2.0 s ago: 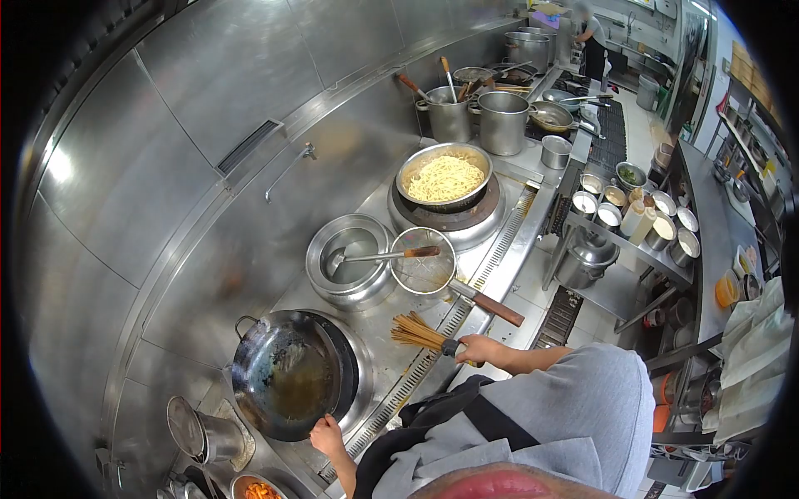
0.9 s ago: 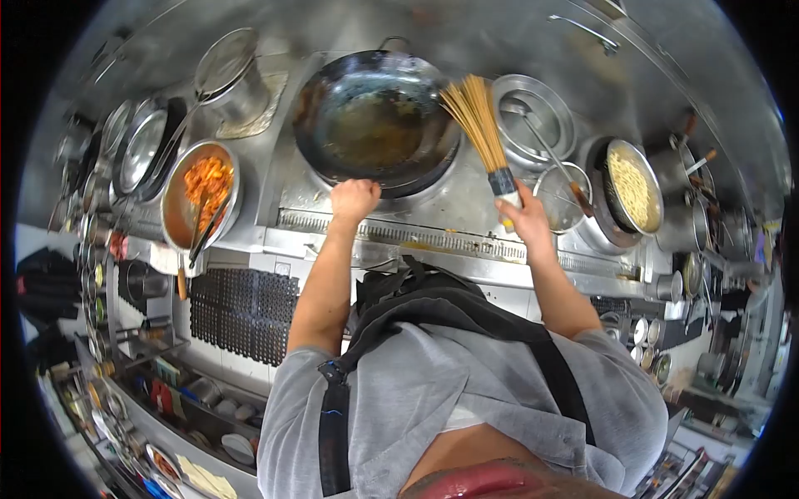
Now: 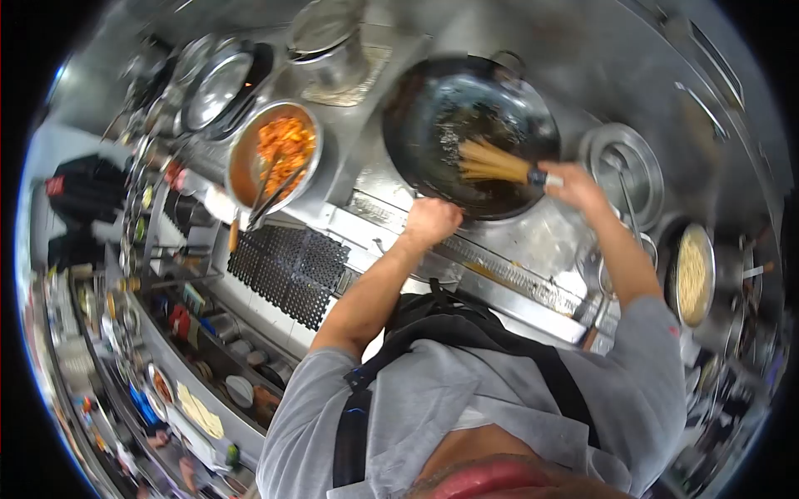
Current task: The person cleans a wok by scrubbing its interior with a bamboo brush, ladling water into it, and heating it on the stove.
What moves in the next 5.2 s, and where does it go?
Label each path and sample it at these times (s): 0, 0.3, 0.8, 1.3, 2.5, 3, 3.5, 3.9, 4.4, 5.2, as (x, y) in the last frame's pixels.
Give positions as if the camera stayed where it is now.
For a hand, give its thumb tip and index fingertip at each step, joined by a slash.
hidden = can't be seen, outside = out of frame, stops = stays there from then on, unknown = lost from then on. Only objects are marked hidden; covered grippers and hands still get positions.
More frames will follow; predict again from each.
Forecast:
bamboo wok brush: (509, 167) (517, 137) (535, 116) (523, 127) (536, 176) (516, 197) (506, 206) (507, 207) (510, 204) (553, 157)
black steel wok: (471, 136) (475, 134) (481, 139) (478, 140) (495, 149) (490, 150) (487, 149) (486, 148) (490, 149) (479, 139)
left hand: (459, 211)/(447, 218) (457, 207)/(445, 214) (458, 212)/(446, 218) (460, 211)/(448, 218) (457, 214)/(446, 214) (458, 214)/(443, 214) (447, 205)/(434, 204) (446, 205)/(434, 204) (446, 205)/(433, 204) (424, 187)/(413, 189)
right hand: (546, 187)/(541, 163) (544, 163)/(544, 142) (558, 147)/(560, 125) (544, 158)/(545, 138) (550, 214)/(546, 200) (529, 235)/(527, 222) (516, 246)/(520, 220) (516, 246)/(518, 225) (518, 244)/(523, 218) (574, 189)/(574, 168)

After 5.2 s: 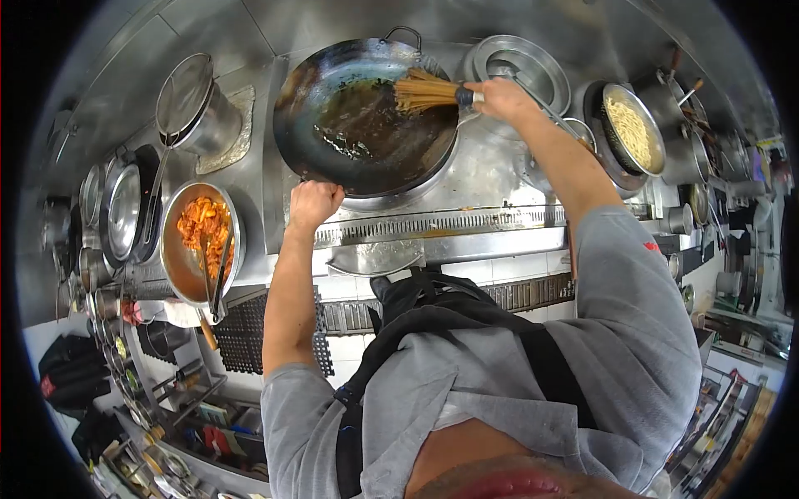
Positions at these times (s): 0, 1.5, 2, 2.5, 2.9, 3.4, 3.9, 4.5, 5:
bamboo wok brush: (441, 94) (397, 71) (424, 90) (412, 114) (330, 105) (374, 66) (399, 137) (375, 122) (413, 82)
left hand: (339, 188)/(332, 196) (359, 192)/(350, 205) (358, 192)/(351, 204) stops
right hand: (476, 111)/(466, 92) (426, 95)/(418, 76) (462, 112)/(450, 90) (452, 127)/(438, 108) (356, 129)/(354, 111) (400, 89)/(397, 73) (439, 150)/(426, 130) (416, 132)/(401, 121) (459, 98)/(446, 77)

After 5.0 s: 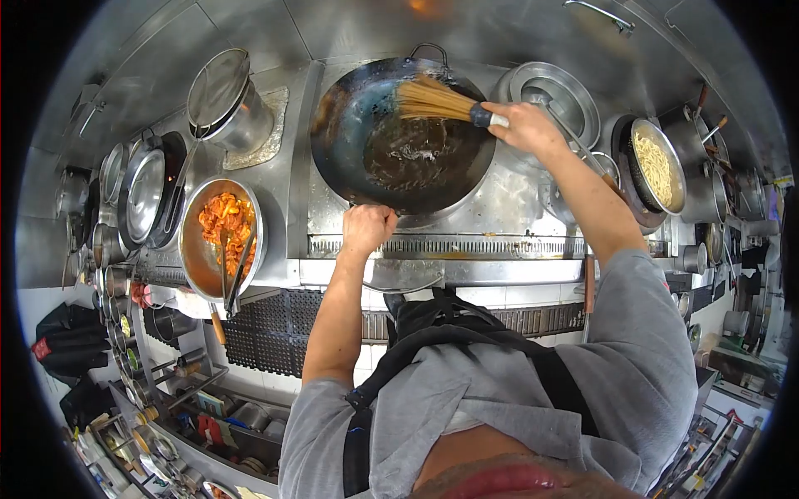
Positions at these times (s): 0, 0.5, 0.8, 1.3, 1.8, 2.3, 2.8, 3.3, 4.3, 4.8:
bamboo wok brush: (453, 106) (469, 91) (484, 114) (440, 95) (429, 104) (435, 132) (421, 96) (387, 96) (467, 103) (386, 130)
right hand: (497, 128)/(486, 105) (508, 113)/(497, 94) (515, 128)/(505, 113) (461, 121)/(462, 99) (460, 127)/(453, 108) (468, 153)/(460, 132) (437, 126)/(441, 105) (409, 122)/(410, 103) (503, 124)/(496, 105) (411, 158)/(409, 135)

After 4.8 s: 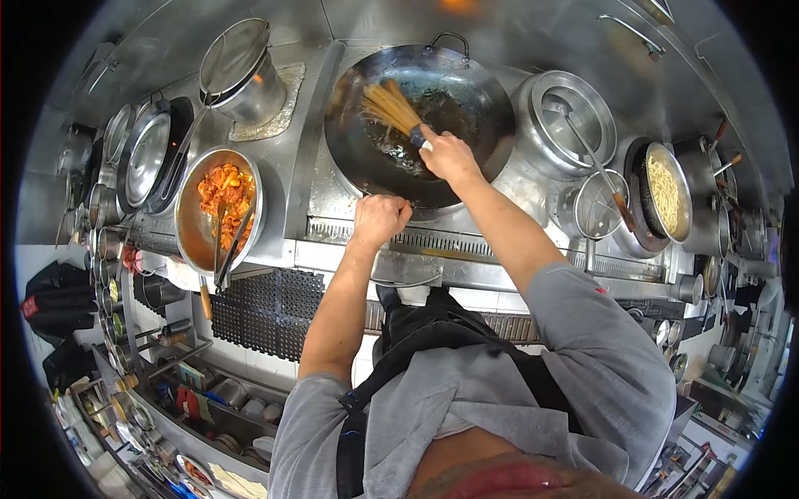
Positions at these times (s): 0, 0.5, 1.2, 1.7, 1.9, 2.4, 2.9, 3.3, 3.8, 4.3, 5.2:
bamboo wok brush: (402, 119) (481, 107) (506, 123) (519, 147) (503, 159) (558, 226) (416, 261) (319, 247) (518, 253) (527, 251) (518, 271)
left hand: (408, 203)/(398, 213) (406, 202)/(398, 212) (397, 214)/(391, 214) (344, 331)/(340, 338) (346, 357)/(346, 363) (390, 320)/(401, 312) (326, 376)/(331, 358) (316, 418)/(316, 405) (339, 414)/(338, 397) (408, 450)/(407, 438) outside
right hand: (425, 150)/(425, 126) (514, 125)/(501, 107) (534, 160)/(529, 134) (552, 176)/(548, 149) (548, 195)/(548, 166) (568, 272)/(581, 256) (454, 291)/(451, 265) (353, 259)/(342, 238) (549, 262)/(545, 242) (524, 279)/(529, 255) (503, 282)/(516, 278)

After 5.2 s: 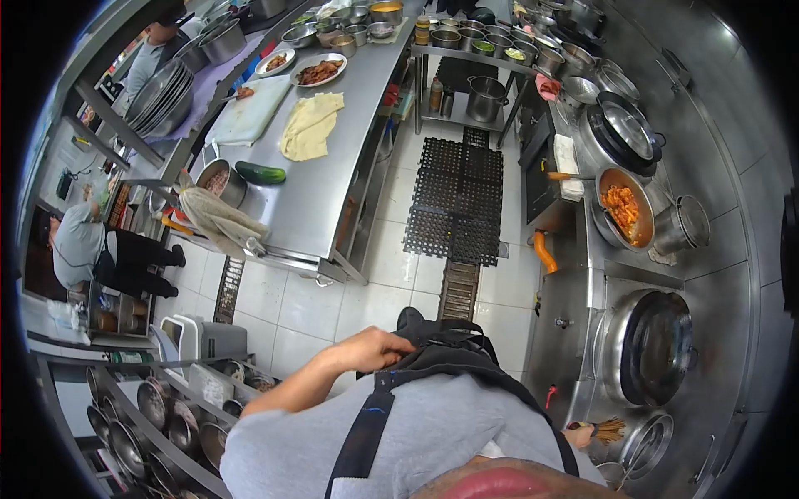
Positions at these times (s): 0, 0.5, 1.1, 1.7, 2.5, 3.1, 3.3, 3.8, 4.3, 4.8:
bamboo wok brush: (599, 430) (594, 425) (584, 437) (593, 451) (677, 389) (680, 368) (682, 369) (679, 365) (679, 371) (663, 358)
left hand: (395, 360)/(414, 348) (316, 352)/(326, 350) (374, 326)/(383, 320) (460, 358)/(466, 355) (647, 346)/(651, 344) (652, 351)/(649, 348) (649, 350)/(644, 344) stops
right hand: (592, 423)/(587, 433) (585, 415)/(584, 422) (573, 431)/(571, 447) (579, 450)/(577, 461) (661, 403)/(663, 408) (674, 387)/(681, 385) (671, 379)/(676, 382) (668, 380)/(677, 378) (668, 386)/(677, 385) (655, 380)/(662, 376)

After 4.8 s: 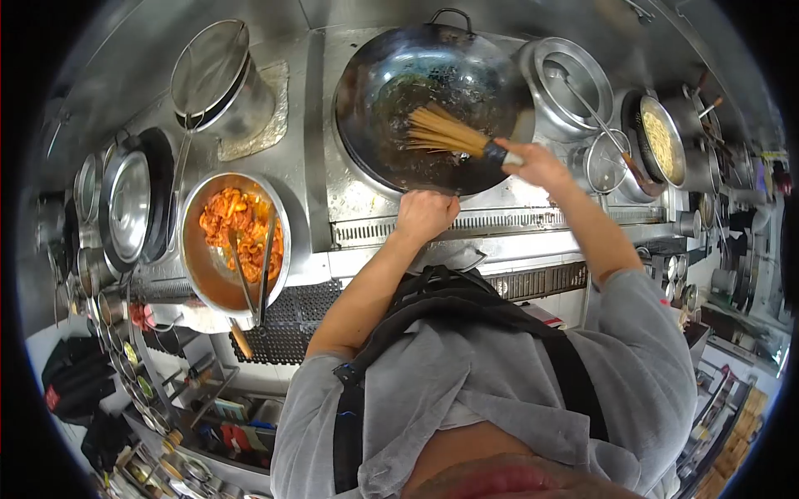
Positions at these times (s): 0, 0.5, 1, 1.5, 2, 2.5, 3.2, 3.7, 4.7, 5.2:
bamboo wok brush: (464, 140) (490, 79) (463, 96) (470, 114) (481, 81) (457, 97) (495, 101) (415, 111) (472, 93) (438, 96)
right hand: (506, 169)/(497, 138) (509, 116)/(512, 89) (485, 135)/(483, 106) (497, 151)/(493, 121) (494, 120)/(502, 91) (481, 134)/(481, 104) (524, 137)/(520, 109) (446, 145)/(446, 115) (501, 129)/(500, 102) (459, 135)/(458, 111)

